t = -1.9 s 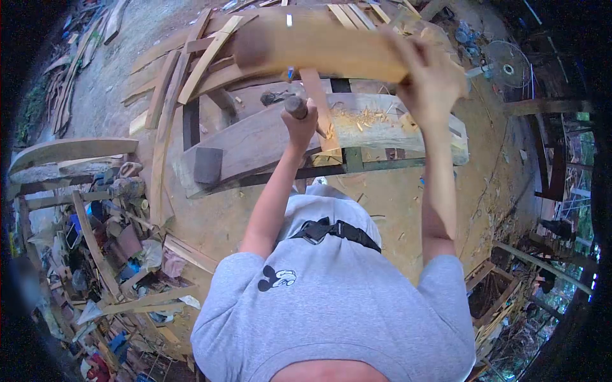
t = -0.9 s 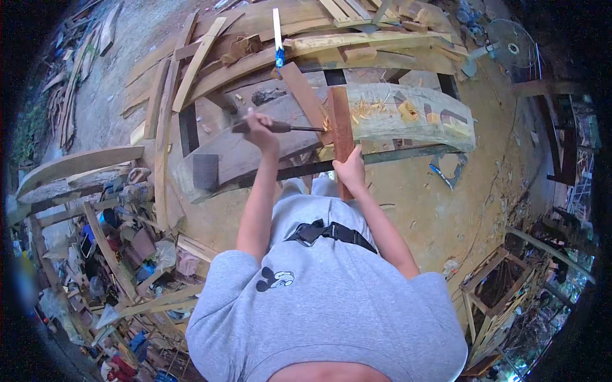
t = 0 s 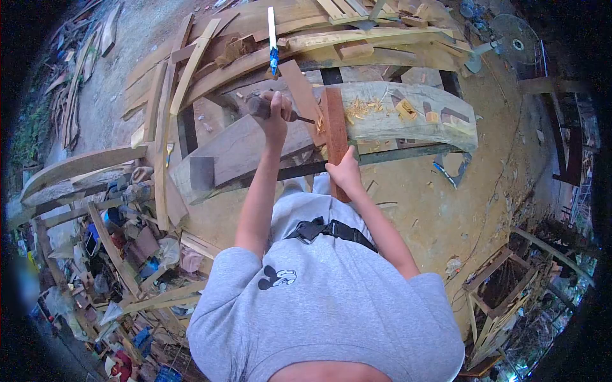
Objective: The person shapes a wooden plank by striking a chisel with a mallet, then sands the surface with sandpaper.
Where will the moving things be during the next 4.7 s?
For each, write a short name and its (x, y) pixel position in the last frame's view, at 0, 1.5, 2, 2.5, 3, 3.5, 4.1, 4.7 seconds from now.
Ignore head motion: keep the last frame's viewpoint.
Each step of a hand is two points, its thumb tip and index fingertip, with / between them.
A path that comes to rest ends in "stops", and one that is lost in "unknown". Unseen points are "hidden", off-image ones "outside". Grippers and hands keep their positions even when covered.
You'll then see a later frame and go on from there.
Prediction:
thick reddish wooden mallet block: (337, 141) (450, 27) (408, 3) (310, 78) (313, 60) (335, 54) (339, 138) (339, 140)
left hand: (278, 94)/(275, 105) (291, 86)/(292, 99) (283, 92)/(284, 105) (279, 92)/(278, 101) (283, 95)/(284, 105) (288, 93)/(287, 106) (248, 103)/(253, 112) (253, 89)/(257, 103)
right hand: (331, 165)/(354, 146) (390, 42)/(429, 13) (333, 68)/(352, 24) (334, 82)/(315, 41) (364, 60)/(349, 33) (375, 103)/(379, 70) (336, 165)/(355, 150) (331, 166)/(354, 148)

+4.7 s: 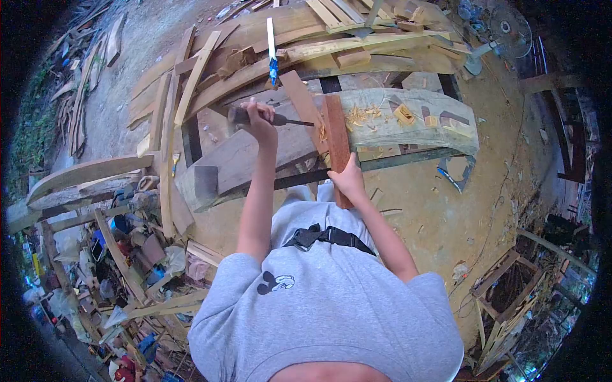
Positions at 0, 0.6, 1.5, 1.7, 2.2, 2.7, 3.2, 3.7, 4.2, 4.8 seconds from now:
thick reddish wooden mallet block: (338, 148) (357, 116) (358, 123) stops
wooden-handled chisel: (273, 118) (280, 117) (279, 122) (280, 120) (292, 117) (275, 122) (287, 124) (304, 126) (301, 126) (292, 124)
left hand: (251, 100)/(256, 113) (269, 95)/(269, 107) (279, 102)/(279, 113) (282, 100)/(284, 111) (296, 98)/(293, 111) (270, 101)/(267, 112) (279, 109)/(276, 120) (302, 109)/(297, 120) (297, 106)/(296, 116) (302, 111)/(298, 117)
right hand: (330, 173)/(353, 155) (354, 128)/(371, 117) (321, 129)/(326, 124) (321, 129)/(327, 124) (320, 130)/(322, 118) (318, 132)/(330, 127) (323, 130)/(327, 129) (316, 131)/(317, 132) (323, 128)/(325, 131) (345, 123)/(347, 126)

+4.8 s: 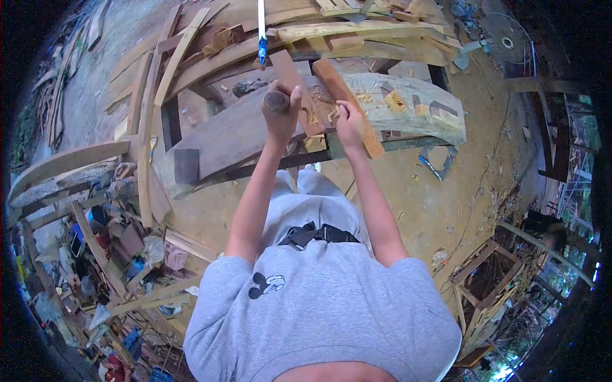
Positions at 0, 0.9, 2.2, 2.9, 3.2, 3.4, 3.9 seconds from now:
wooden-handled chisel: (285, 103) (364, 130) (345, 144) (329, 157) (334, 152) (337, 152) (346, 150)
left hand: (297, 89)/(292, 97) (313, 111)/(309, 107) (312, 114)/(306, 111) (316, 133)/(321, 116) (316, 119)/(315, 112) (311, 115)/(310, 110) (299, 119)/(303, 110)
right hand: (338, 106)/(339, 108) (363, 115)/(365, 122) (338, 137)/(342, 137) (316, 155)/(323, 155) (328, 152)/(331, 144) (328, 139)/(328, 141) (332, 137)/(334, 141)

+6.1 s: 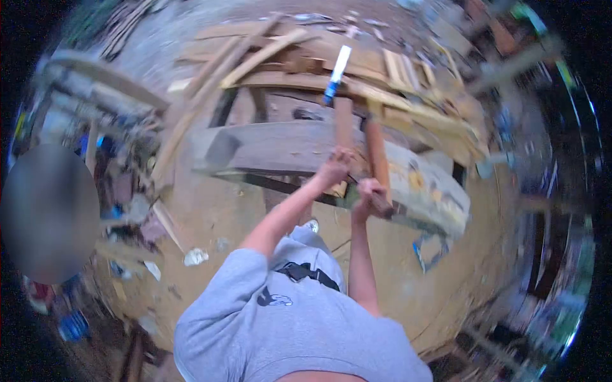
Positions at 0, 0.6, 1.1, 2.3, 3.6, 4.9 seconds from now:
wooden-handled chisel: (369, 193) (373, 196) (382, 198) (379, 160) (380, 182) (380, 177)
left hand: (344, 171)/(347, 157) (319, 175)/(319, 170) (345, 156)/(348, 149) (345, 162)/(347, 157) (353, 154)/(353, 153) (358, 148)/(355, 146)
right hand: (366, 185)/(371, 188) (371, 184)/(373, 190) (381, 185)/(382, 191) (378, 145)/(379, 151) (376, 169)/(377, 170) (378, 165)/(380, 171)

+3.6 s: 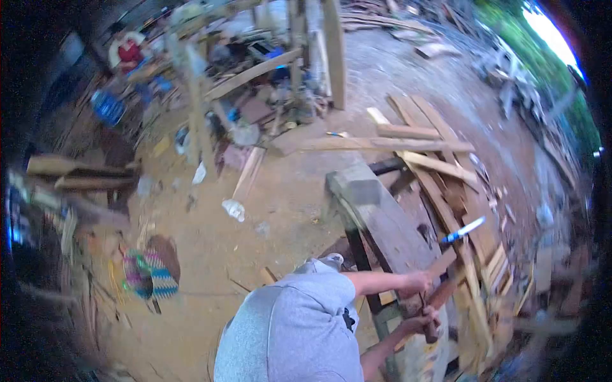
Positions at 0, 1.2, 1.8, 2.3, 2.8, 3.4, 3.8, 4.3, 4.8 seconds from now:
wooden-handled chisel: (427, 321) (432, 318) (431, 318) (427, 314) (425, 317) (420, 313) (420, 316) (421, 369) (428, 351)
short flat wooden plank: (430, 274) (430, 274) (430, 274) (430, 274) (430, 274) (430, 274) (430, 274) (420, 276) (460, 191)
left hand: (423, 289)/(423, 288) (428, 288)/(428, 286) (426, 286)/(427, 284) (429, 282)/(430, 281) (424, 287)/(430, 285) (421, 283)/(427, 284) (426, 281)/(430, 281) (440, 255)/(449, 261) (450, 198)/(446, 210)
right hand: (435, 311)/(433, 312) (439, 310)/(435, 315) (441, 311)/(437, 314) (435, 308)/(433, 312) (436, 309)/(432, 314) (431, 305)/(427, 309) (432, 307)/(428, 311) (443, 373)/(439, 373) (446, 346)/(443, 349)

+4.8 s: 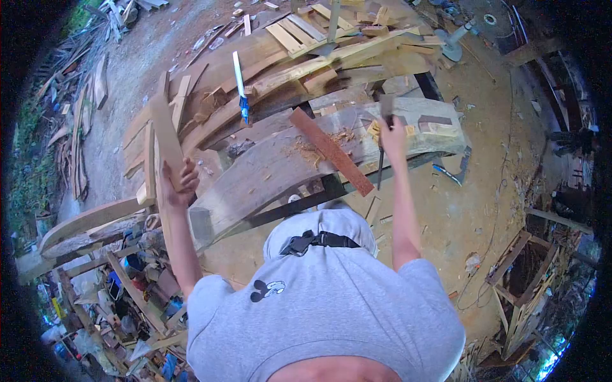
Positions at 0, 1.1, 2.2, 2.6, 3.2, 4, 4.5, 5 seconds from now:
wooden-handled chisel: (384, 139) (356, 119) stops
short flat wooden plank: (169, 145) (210, 215) (158, 227) (204, 249) (207, 242) (194, 256) (192, 253) (185, 258)
dark sandpaper sheet: (201, 224) (201, 224) (201, 224) (211, 178) (231, 196) (195, 227) (191, 225) (189, 208)
left hand: (176, 160)/(190, 161) (206, 230)/(225, 217) (163, 244)/(169, 232) (212, 266)/(213, 255) (208, 260)/(220, 249) (203, 277)/(202, 268) (199, 273)/(201, 267) (197, 274)/(186, 271)
right hand: (379, 119)/(384, 120) (253, 144)/(251, 135) (208, 239)/(189, 228) (206, 173)/(207, 171) (231, 212)/(222, 197) (192, 239)/(184, 236) (191, 238)/(183, 237) (186, 218)/(181, 213)

